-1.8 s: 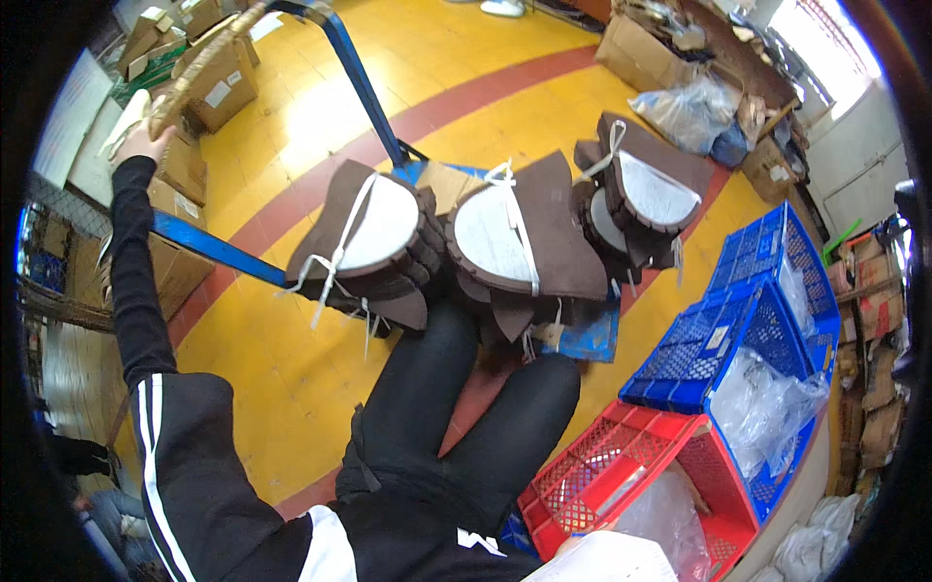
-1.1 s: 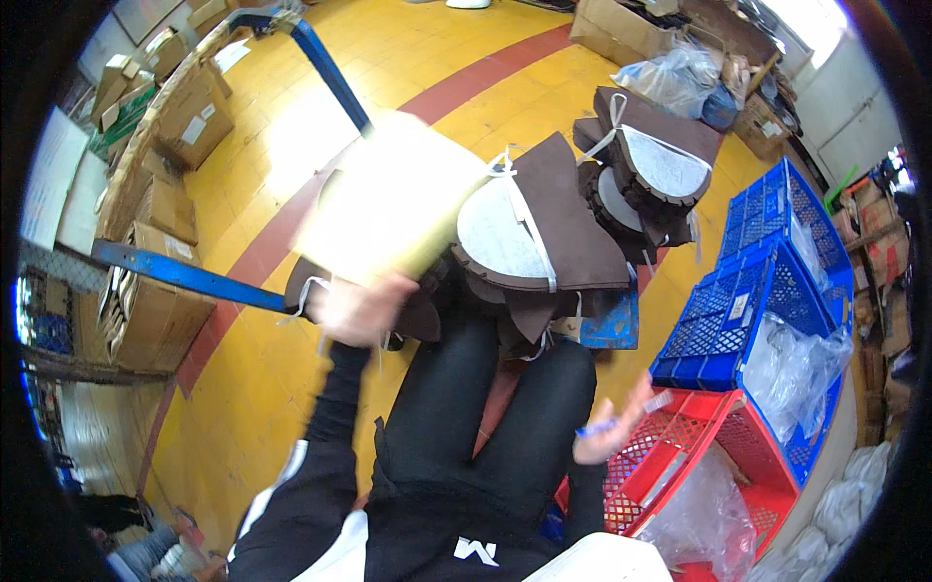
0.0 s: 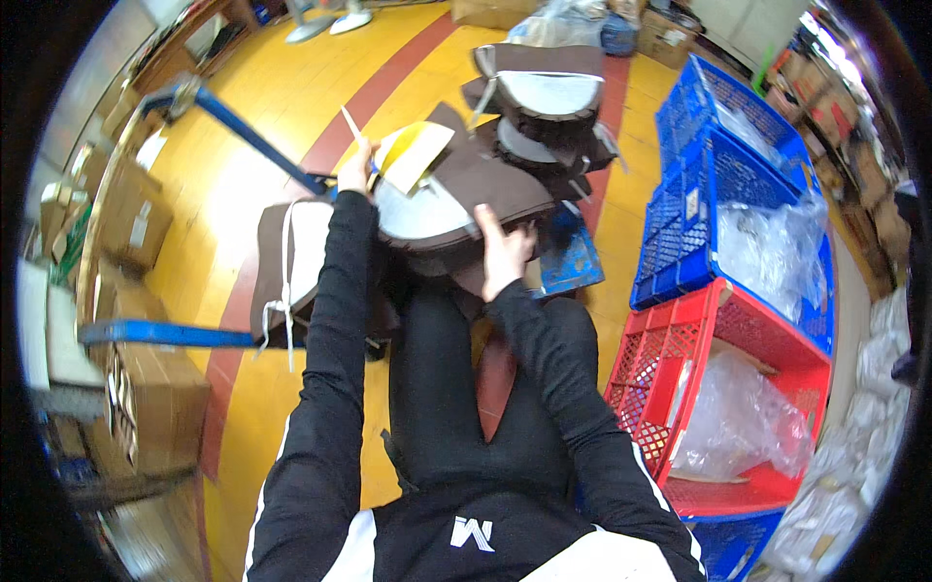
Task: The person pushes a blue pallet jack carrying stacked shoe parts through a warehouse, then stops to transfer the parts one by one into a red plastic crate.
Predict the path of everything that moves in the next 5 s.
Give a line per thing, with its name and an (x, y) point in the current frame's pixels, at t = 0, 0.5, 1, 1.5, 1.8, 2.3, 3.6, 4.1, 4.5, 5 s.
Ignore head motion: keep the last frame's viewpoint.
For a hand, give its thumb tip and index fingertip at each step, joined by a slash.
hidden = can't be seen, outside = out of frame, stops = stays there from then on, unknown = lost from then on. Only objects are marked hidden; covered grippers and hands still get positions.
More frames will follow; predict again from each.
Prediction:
yellow paper sheet: (411, 154) (463, 231) (474, 234) (461, 235) (463, 235) (402, 170) (559, 206) (448, 249) (415, 258) (459, 314)
pen: (354, 128) (407, 189) (422, 196) (414, 197) (417, 209) (336, 196) hidden (409, 238) (407, 270) (405, 305)
tied bundle of brown shoe parts: (459, 189) (531, 231) (754, 391) (713, 405) (691, 381) hidden hidden hidden hidden hidden
tied bundle of brown shoe parts: hidden (496, 199) (496, 199) (496, 199) (496, 199) (496, 199) (746, 353) (691, 387) (702, 384) hidden
left hand: (359, 145)/(368, 143) (402, 202)/(416, 204) (427, 215)/(433, 216) (421, 216)/(427, 217) (424, 223)/(429, 222) (365, 207)/(369, 198) (489, 264)/(494, 253) (411, 255)/(417, 250) (403, 276)/(402, 265) (427, 330)/(416, 309)
right hand: (486, 212)/(516, 214) (556, 235)/(582, 222) (777, 437)/(768, 412) (730, 425)/(726, 419) (677, 391)/(670, 385) (735, 296)/(733, 290) (758, 420)/(749, 389) (688, 408)/(683, 414) (697, 391)/(704, 395) (594, 255)/(595, 241)

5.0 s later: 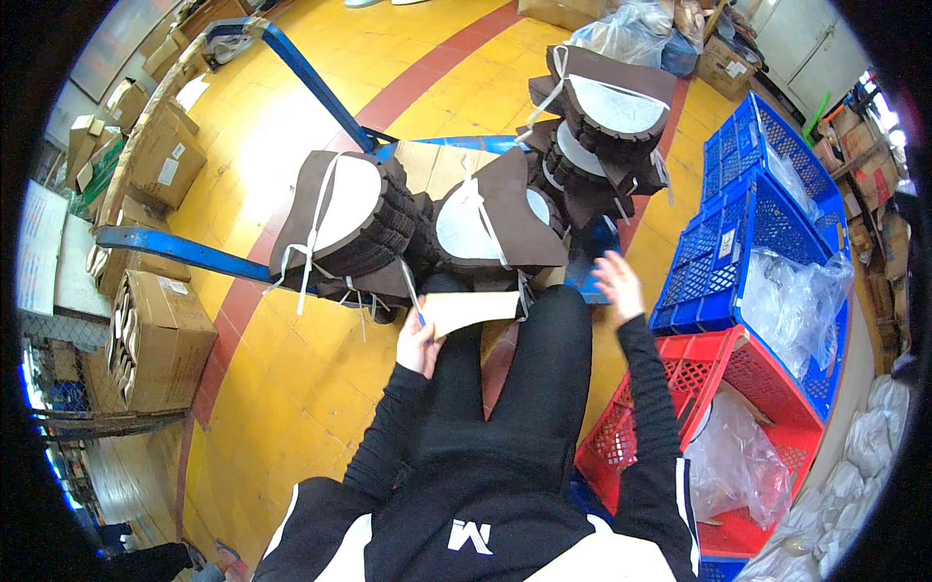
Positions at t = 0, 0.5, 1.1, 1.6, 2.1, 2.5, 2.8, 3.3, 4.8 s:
yellow paper sheet: (466, 308) (371, 469) hidden hidden hidden hidden hidden hidden (363, 199)
pen: (412, 292) (371, 423) hidden hidden hidden hidden hidden (402, 517) hidden
tied bundle of brown shoe parts: (492, 218) (492, 218) (492, 218) (492, 218) (492, 218) (492, 218) (492, 218) (492, 218) (502, 238)
left hand: (431, 321)/(422, 297) (366, 438)/(366, 447) (426, 482)/(424, 495) (433, 478)/(434, 488) (437, 479)/(440, 486) (432, 487)/(436, 491) (425, 498)/(429, 497) (403, 521)/(402, 523) (330, 159)/(313, 158)
right hand: (609, 268)/(612, 253) (536, 247)/(555, 230) (563, 224)/(570, 219) (471, 236)/(476, 216) (445, 266)/(446, 254) (452, 278)/(451, 270) (463, 291)/(460, 288) (576, 462)/(578, 464) (494, 255)/(513, 245)

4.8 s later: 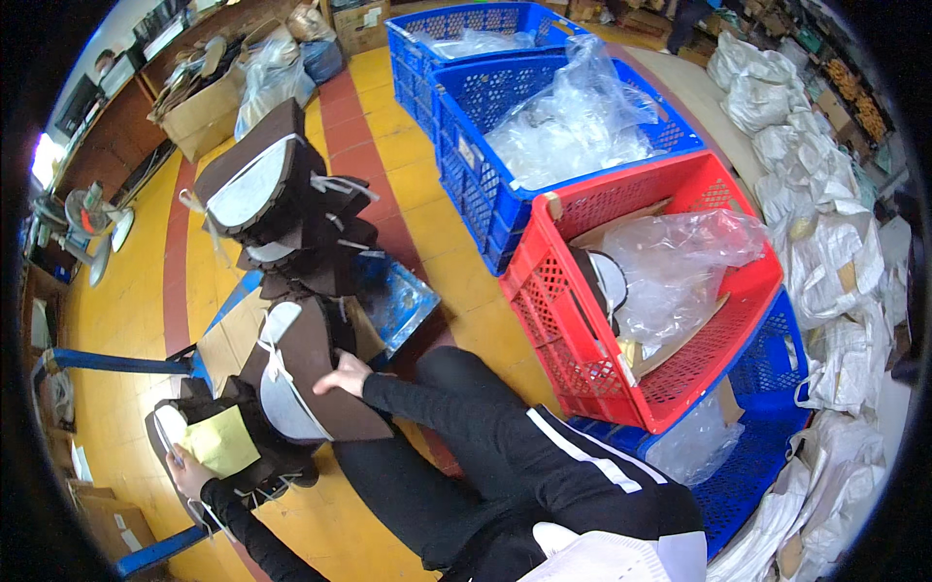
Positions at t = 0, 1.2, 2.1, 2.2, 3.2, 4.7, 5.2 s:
yellow paper sheet: (220, 442) (197, 473) (240, 438) (240, 437) (234, 442) (218, 433) (218, 437)
tied bundle of brown shoe parts: (309, 371) (628, 268) hidden hidden hidden (611, 285) hidden
tied bundle of brown shoe parts: hidden (303, 356) (303, 356) (303, 356) (280, 372) (492, 316) (607, 263)
left hand: (173, 444)/(168, 451) (157, 447)/(154, 440) (188, 443)/(185, 443) (187, 441)/(184, 441) (183, 443)/(184, 444) (177, 437)/(171, 438) (178, 440)/(172, 442)
right hand: (319, 388)/(328, 358) (652, 262)/(645, 269) (481, 212)/(479, 197) (456, 230)/(452, 221) (294, 374)/(341, 362) (567, 325)/(539, 305) (641, 279)/(639, 274)

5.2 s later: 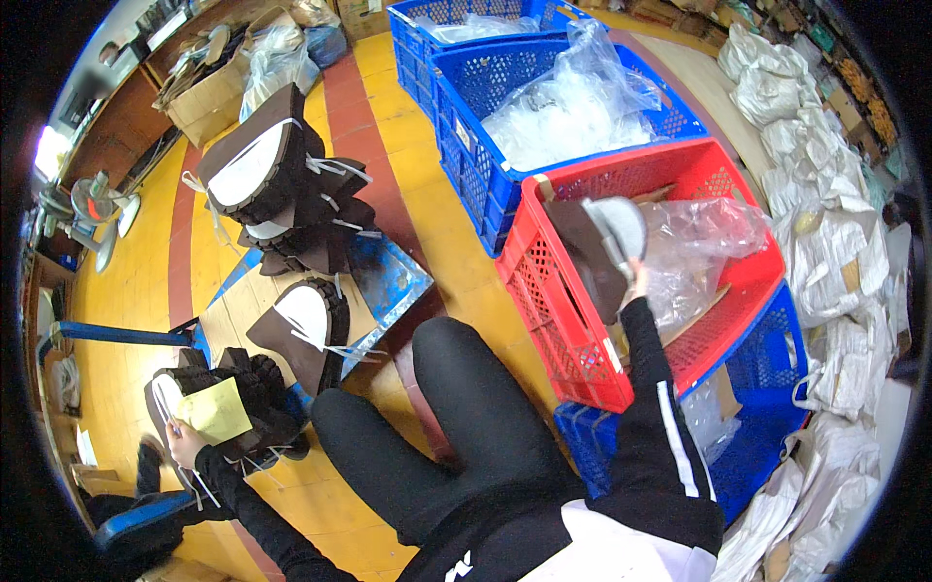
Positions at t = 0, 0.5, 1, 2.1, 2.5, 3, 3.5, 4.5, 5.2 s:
yellow paper sheet: (214, 412) (225, 411) (226, 417) (238, 426) (242, 399) (242, 410) (240, 424) (229, 418) (232, 429)
pen: (175, 428) (182, 425) (182, 426) (194, 438) (198, 412) (202, 422) (194, 426) hidden (178, 427)
tied bundle of brown shoe parts: (303, 329) (303, 329) (303, 329) (303, 329) (303, 329) (307, 320) (295, 319) (670, 165) (592, 232)
left hand: (176, 415)/(170, 417) (183, 417)/(176, 417) (183, 421)/(176, 419) (196, 425)/(187, 422) (199, 410)/(191, 410) (196, 423)/(191, 422) (192, 429)/(190, 428) (185, 425)/(181, 426) (183, 434)/(182, 432)
right hand: (636, 264)/(636, 260) (531, 259)/(540, 228) (415, 277)/(400, 295) (431, 277)/(426, 303) (414, 245)/(416, 253) (344, 322)/(351, 320) (313, 322)/(338, 325) (682, 252)/(738, 208) (622, 263)/(609, 244)

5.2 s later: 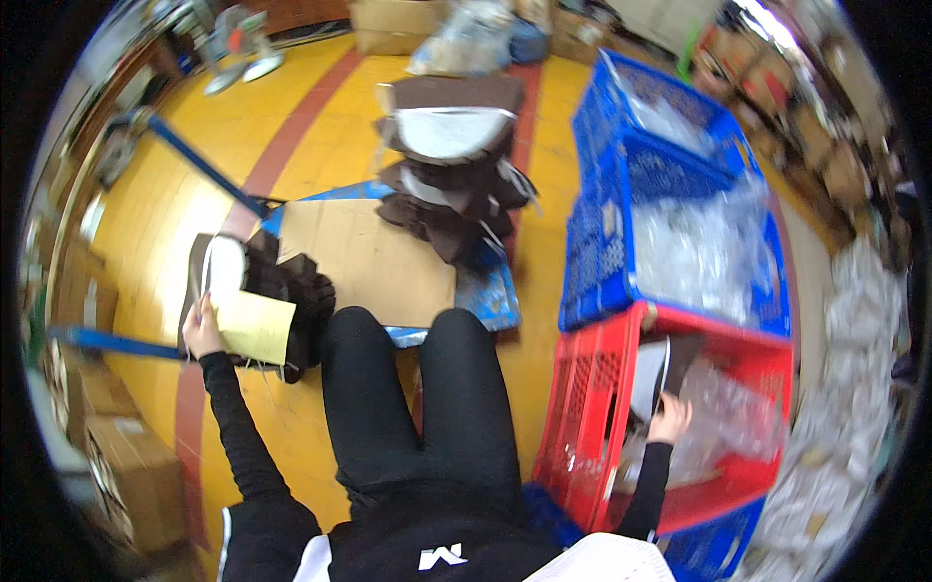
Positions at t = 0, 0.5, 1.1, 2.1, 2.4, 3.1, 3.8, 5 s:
yellow paper sheet: (253, 326) (229, 348) (265, 363) (429, 443) (397, 382) (181, 321) (254, 366) (355, 426)
pen: (204, 291) (168, 333) (213, 372) (353, 305) (353, 219) (228, 303) (191, 334) (259, 387)
tied bundle of brown shoe parts: (218, 279) (218, 279) (233, 285) (570, 375) (723, 400) (660, 441) hidden hidden
tied bundle of brown shoe parts: hidden hidden hidden (251, 294) (251, 294) (251, 294) (251, 294) (320, 355)
left hand: (205, 300)/(205, 296) (180, 337)/(187, 329) (221, 371)/(231, 361) (407, 371)/(421, 292) (393, 277)/(409, 259) (165, 274)/(175, 264) (207, 337)/(222, 341) (268, 391)/(279, 402)
right hand: (660, 409)/(662, 389) (442, 261)/(433, 243) (255, 249)/(287, 248) (582, 422)/(569, 391) (721, 464)/(718, 442) (648, 448)/(642, 453) (581, 251)/(576, 242) (394, 394)/(395, 376)

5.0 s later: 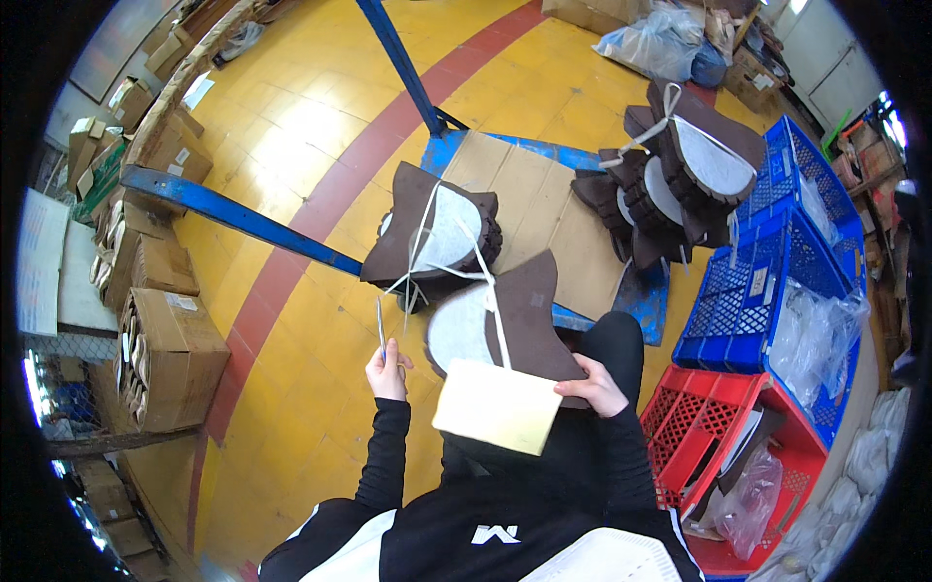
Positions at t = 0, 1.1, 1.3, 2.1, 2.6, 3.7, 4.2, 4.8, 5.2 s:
yellow paper sheet: (497, 406) (514, 358) (483, 290) (641, 379) (514, 272) (394, 227) (382, 186) (396, 251) (398, 285)
pen: (382, 329) (470, 287) (429, 248) (631, 304) (467, 241) (329, 231) (346, 190) (356, 267) (367, 283)
tied bundle of brown shoe parts: (498, 327) (537, 346) (522, 343) (743, 443) (783, 518) hidden hidden hidden hidden
tied bundle of brown shoe parts: (431, 230) (431, 230) (431, 230) (431, 230) (431, 230) (431, 230) (431, 230) (461, 251) (468, 319)
left hand: (392, 336)/(400, 351) (490, 338)/(475, 311) (456, 286)/(448, 278) (631, 361)/(608, 357) (490, 272)/(490, 265) (360, 250)/(364, 238) (361, 199)/(365, 195) (375, 268)/(379, 265) (392, 292)/(396, 289)
right hand: (556, 387)/(554, 365) (569, 396)/(541, 384) (540, 386)/(532, 373) (725, 480)/(723, 462) (758, 553)/(765, 536) (798, 364)/(797, 354) (464, 276)/(446, 293) (462, 286)/(456, 287) (492, 363)/(517, 350)

